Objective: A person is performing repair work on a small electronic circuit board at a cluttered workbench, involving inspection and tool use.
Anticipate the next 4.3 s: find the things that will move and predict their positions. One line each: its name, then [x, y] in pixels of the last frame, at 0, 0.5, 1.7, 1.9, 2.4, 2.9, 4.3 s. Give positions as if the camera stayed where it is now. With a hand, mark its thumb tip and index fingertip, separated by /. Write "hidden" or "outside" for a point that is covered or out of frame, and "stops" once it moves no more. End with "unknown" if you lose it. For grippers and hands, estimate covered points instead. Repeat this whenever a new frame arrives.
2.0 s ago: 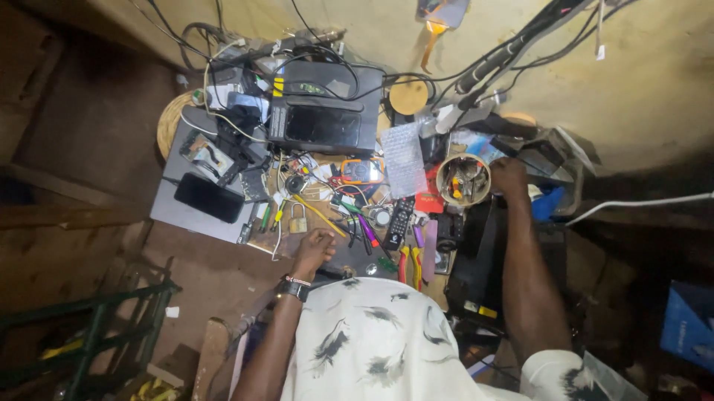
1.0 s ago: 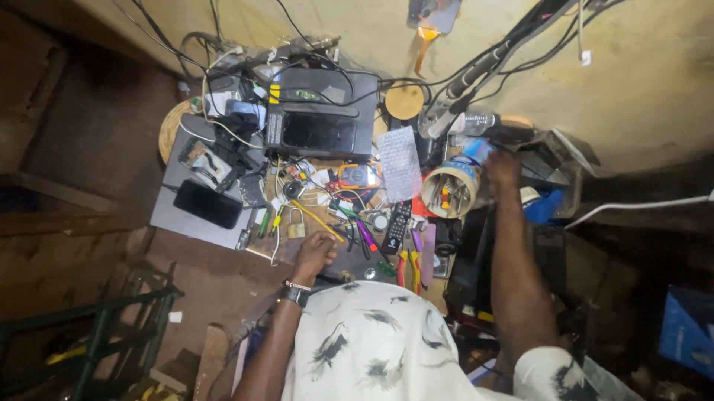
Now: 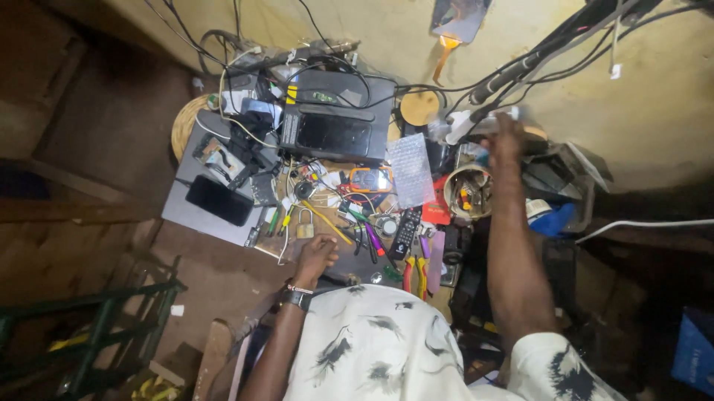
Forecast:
clear plastic bottle: [474, 127] [541, 183] [406, 145] [406, 132] [406, 92] stops
left hand: [336, 243]/[335, 241] [340, 241]/[340, 243] [330, 250]/[330, 248] [331, 250]/[331, 247] [332, 248]/[332, 246] [351, 239]/[351, 239] [337, 239]/[336, 238]
right hand: [498, 114]/[501, 122] [567, 196]/[620, 179] [407, 145]/[442, 118] [407, 130]/[441, 106] [401, 155]/[404, 146] [401, 174]/[403, 163] [401, 131]/[400, 126]

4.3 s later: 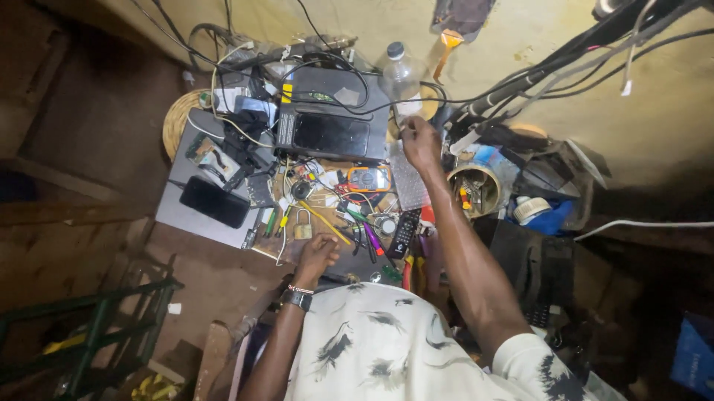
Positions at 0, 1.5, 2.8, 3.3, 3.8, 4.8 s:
bubble wrap sheet: [408, 176] [358, 230] [358, 234] [350, 236] [356, 236] [355, 242]
black plastic bag: [508, 138] [508, 138] [508, 138] [512, 139] [551, 177] [559, 177]
left hand: [337, 240]/[336, 238] [348, 228]/[350, 218] [352, 232]/[352, 220] [340, 238]/[341, 221] [349, 237]/[351, 220] [344, 239]/[346, 228]
right hand: [401, 130]/[400, 124] [450, 214]/[449, 206] [507, 154]/[506, 153] [505, 157]/[513, 143] [566, 205]/[568, 211] [530, 179]/[539, 182]

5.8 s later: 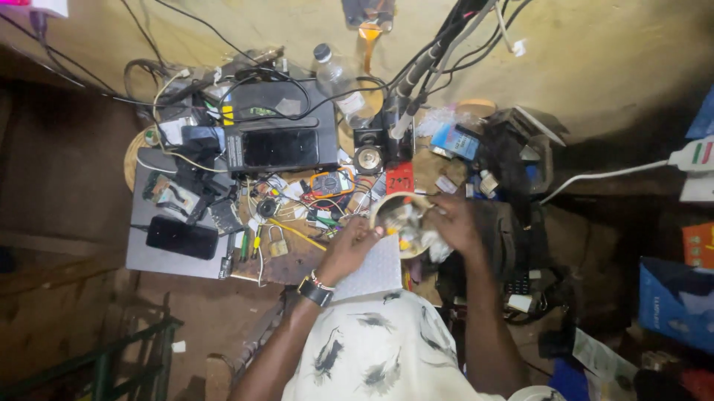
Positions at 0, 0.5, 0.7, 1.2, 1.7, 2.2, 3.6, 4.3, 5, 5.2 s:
bubble wrap sheet: [370, 268] [349, 268] [352, 271] [343, 274] [343, 271] [343, 275] [346, 276] [403, 238] [407, 215] [408, 213]
round beige tub of small parts: [403, 225] [368, 217] [366, 220] [359, 222] [360, 219] [360, 222] [372, 224] [425, 195] [433, 178] [434, 179]
crumpled clear plastic wrapper: [437, 245] [437, 178] [425, 190] hidden hidden hidden [439, 152] [459, 155] [484, 153] [490, 154]
light blue printed packet: [456, 143] [456, 143] [456, 143] [456, 143] [456, 143] [456, 143] [455, 140] [459, 132] [468, 125] [475, 125]
left hand: [377, 234]/[368, 235] [344, 230]/[336, 241] [344, 235]/[335, 244] [338, 239]/[329, 249] [339, 235]/[330, 245] [340, 238]/[330, 247] [351, 236]/[339, 244] [409, 208]/[396, 217] [410, 190]/[407, 196] [411, 188]/[408, 194]
right hand: [429, 212]/[425, 201] [448, 166]/[450, 165] [425, 167]/[426, 166] [424, 166]/[426, 161] [419, 169]/[425, 167] [426, 163]/[431, 165] [450, 153]/[437, 159] [446, 184]/[435, 189] [462, 151]/[461, 155] [467, 148]/[469, 151]

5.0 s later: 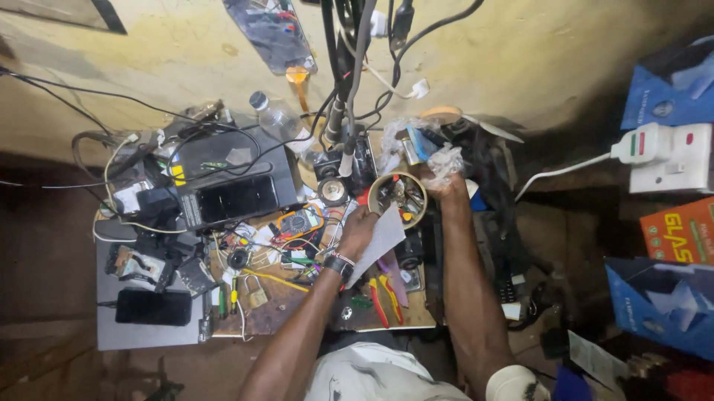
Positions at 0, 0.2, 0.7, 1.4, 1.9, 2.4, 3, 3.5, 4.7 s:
bubble wrap sheet: [377, 243] [379, 240] [387, 217] [393, 190] [388, 220] [381, 266] [323, 305] [287, 344] [299, 344]
round beige tub of small parts: [397, 200] [399, 200] [397, 180] [397, 149] [399, 161] stops
crumpled clear plastic wrapper: [444, 165] [449, 166] [450, 174] [434, 195] [428, 224] [420, 271] [400, 306] [402, 275] [429, 267]
light blue printed packet: [416, 145] [421, 145] [424, 149] [433, 162] [431, 180] [416, 210] [363, 236] [320, 270] [420, 227]
left hand: [375, 217]/[373, 223] [377, 214]/[375, 220] [379, 197]/[378, 202] [385, 168]/[381, 177] [386, 191]/[383, 186] [401, 231]/[397, 233] [340, 263]/[339, 265] [305, 295]/[306, 291] [297, 300]/[312, 296]
right hand: [423, 166]/[422, 171] [426, 163]/[429, 167] [451, 172]/[441, 161] [434, 176]/[432, 186] [433, 194]/[425, 212] [417, 226]/[409, 248] [382, 279]/[383, 270] [406, 249]/[405, 248] [420, 231]/[419, 235]

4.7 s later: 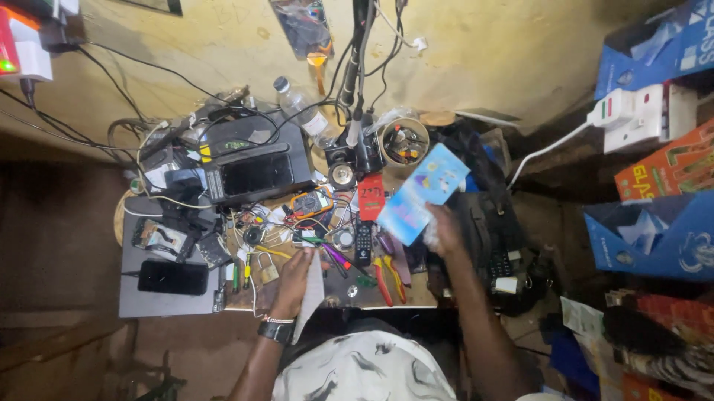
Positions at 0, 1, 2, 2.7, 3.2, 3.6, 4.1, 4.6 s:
bubble wrap sheet: [311, 292] [316, 242] hidden hidden hidden hidden hidden hidden
crumpled clear plastic wrapper: [431, 234] [335, 279] [296, 285] [214, 313] [189, 334] outside outside [185, 375]
light blue printed packet: [423, 193] [481, 221] stops
left hand: [310, 251]/[324, 251] [300, 234]/[304, 237] [295, 298]/[274, 274] [218, 308]/[212, 307] [175, 331]/[168, 332] [75, 393]/[90, 399] outside [162, 383]/[189, 382]
right hand: [423, 200]/[422, 206] [330, 281]/[326, 266] [302, 239]/[275, 264] [259, 297]/[250, 289] [198, 313]/[188, 309] outside outside [228, 341]/[223, 342]

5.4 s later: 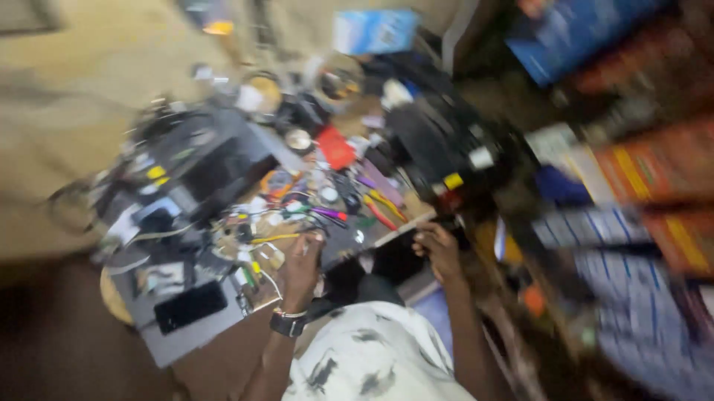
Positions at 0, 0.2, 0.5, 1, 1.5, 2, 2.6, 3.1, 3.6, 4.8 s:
crumpled clear plastic wrapper: [309, 239] hidden hidden hidden hidden [214, 267] [234, 289] [274, 286] hidden [254, 265]
left hand: [318, 234]/[321, 238] [315, 231]/[319, 239] [318, 221]/[321, 234] [336, 214]/[340, 226] [332, 211]/[336, 221] [231, 268]/[215, 254] [233, 279]/[225, 272] [263, 278]/[260, 271] [201, 321]/[239, 315] [237, 279]/[235, 270]
right hand: [418, 237]/[420, 227] [410, 251]/[415, 246] [462, 250]/[464, 245] [488, 228]/[500, 226] [478, 242]/[480, 242] [379, 197]/[377, 190] [332, 187]/[327, 186] [322, 161]/[315, 161] [264, 155]/[265, 153] [260, 247]/[250, 242]

